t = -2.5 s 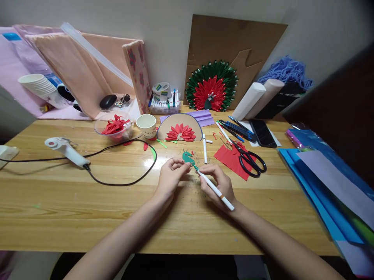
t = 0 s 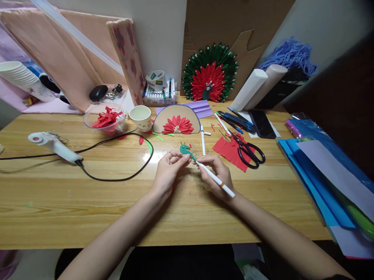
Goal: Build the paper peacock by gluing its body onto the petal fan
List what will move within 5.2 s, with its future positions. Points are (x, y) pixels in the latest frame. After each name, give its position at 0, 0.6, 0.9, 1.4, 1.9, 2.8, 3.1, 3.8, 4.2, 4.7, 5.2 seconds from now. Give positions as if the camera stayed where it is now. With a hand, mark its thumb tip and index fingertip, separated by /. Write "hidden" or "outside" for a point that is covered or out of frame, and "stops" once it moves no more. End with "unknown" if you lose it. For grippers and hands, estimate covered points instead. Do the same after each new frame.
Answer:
white marker with green tip: (214, 178) (218, 166) (219, 169) (222, 166) (219, 165) (223, 179) (225, 179) (223, 178) (222, 176) stops
tiny thin crest stick: (191, 158) (198, 160) (198, 161) (198, 164) (200, 164) (193, 159) stops
left hand: (191, 156)/(181, 156) (196, 160)/(186, 155) (198, 162)/(190, 156) (197, 159)/(190, 155) (202, 167)/(193, 158) (196, 161)/(185, 155) stops
right hand: (201, 167)/(199, 161) (201, 162)/(204, 160) (200, 163)/(207, 161) (202, 164)/(209, 161) (201, 163)/(207, 159) (209, 173)/(204, 168) (210, 174)/(206, 169) (208, 172)/(204, 168) (207, 171)/(203, 166) stops

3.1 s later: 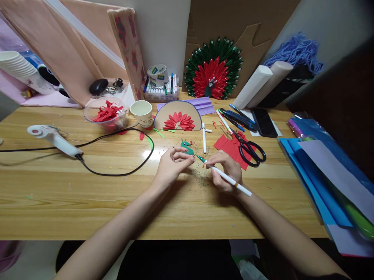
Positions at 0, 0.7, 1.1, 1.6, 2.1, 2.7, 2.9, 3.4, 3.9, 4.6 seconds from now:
white marker with green tip: (226, 177) (223, 175) (223, 173) (222, 172) (221, 172) (222, 170) (222, 172) (223, 172) (217, 164) (219, 166)
tiny thin crest stick: (195, 156) (194, 157) (194, 156) (194, 157) (194, 157) (196, 155) (196, 154) (196, 153) (199, 160) (201, 160)
left hand: (197, 158)/(187, 151) (197, 159)/(187, 152) (196, 159)/(186, 151) (196, 158)/(185, 151) (196, 158)/(186, 152) (197, 158)/(186, 150) (196, 158)/(187, 150) (194, 157)/(185, 150) (199, 161)/(189, 153) (202, 160)/(201, 160)
right hand: (211, 171)/(207, 165) (209, 169)/(205, 164) (208, 168)/(204, 163) (207, 168)/(204, 163) (208, 166)/(204, 162) (208, 166)/(204, 162) (208, 168)/(203, 163) (209, 165)/(204, 161) (204, 163)/(202, 161) (204, 166)/(205, 162)

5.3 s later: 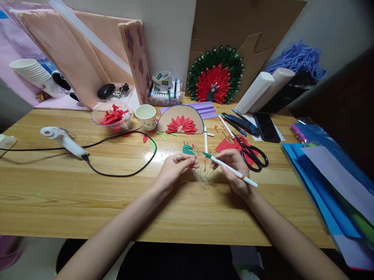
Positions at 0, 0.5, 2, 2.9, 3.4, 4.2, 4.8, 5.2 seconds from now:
green paper peacock body: (188, 150) (188, 150) (188, 150) (204, 146) (196, 156) (192, 158) (194, 155) (194, 155)
white marker with green tip: (231, 170) (228, 170) hidden (213, 137) stops
tiny thin crest stick: (198, 160) (198, 159) hidden hidden (186, 152) (184, 153) hidden hidden
left hand: (197, 158)/(195, 158) (199, 160)/(197, 159) (177, 142)/(174, 144) (177, 143)/(178, 142) (184, 153)/(184, 142) (184, 154)/(183, 141) (184, 151)/(181, 139) (183, 146)/(179, 139)
right hand: (221, 164)/(217, 158) (215, 167)/(213, 163) (224, 140)/(218, 137) (209, 150)/(199, 146) (198, 164)/(196, 153) (195, 167)/(194, 154) (196, 165)/(196, 151) (195, 164)/(197, 151)

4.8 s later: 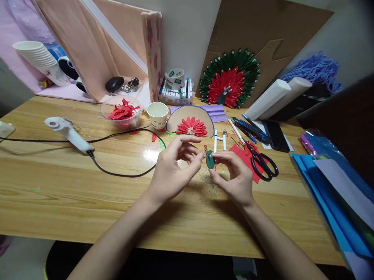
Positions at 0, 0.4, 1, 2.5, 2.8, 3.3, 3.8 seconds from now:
green paper peacock body: (210, 160) (210, 159) (209, 159) (227, 173) (226, 169) (208, 153) (200, 157)
left hand: (204, 156)/(200, 142) (203, 150)/(197, 141) (202, 149)/(195, 142) (214, 176)/(226, 174) (212, 174)/(225, 167) (198, 149)/(195, 154) (203, 156)/(199, 162)
right hand: (210, 171)/(212, 155) (209, 169)/(212, 155) (210, 168)/(214, 157) (228, 169)/(229, 168) (222, 168)/(226, 166) (208, 161)/(211, 156) (202, 164)/(205, 165)

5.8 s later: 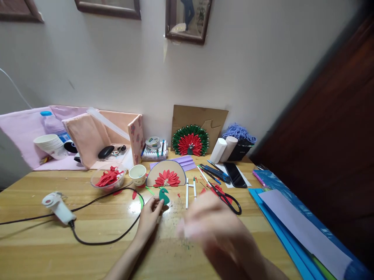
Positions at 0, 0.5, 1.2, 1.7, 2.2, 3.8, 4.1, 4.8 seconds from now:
green paper peacock body: hidden (163, 196) (161, 198) (128, 192) (156, 208) (157, 213) stops
paper cup with beads: (138, 175) (138, 175) (138, 175) (138, 175) (142, 173) (141, 193) (140, 189) (138, 177)

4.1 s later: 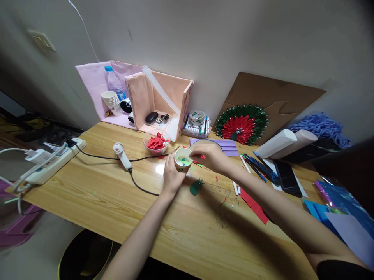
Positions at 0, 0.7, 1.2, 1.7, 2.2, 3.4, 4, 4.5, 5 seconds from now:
paper cup with beads: (183, 160) (181, 149) stops
left hand: (188, 164)/(179, 151) (195, 166)/(200, 166) unknown
right hand: (192, 158)/(190, 162) (223, 181)/(220, 180) (218, 187)/(213, 188) (213, 179)/(212, 179) (205, 183)/(203, 183) (209, 182)/(207, 183) stops

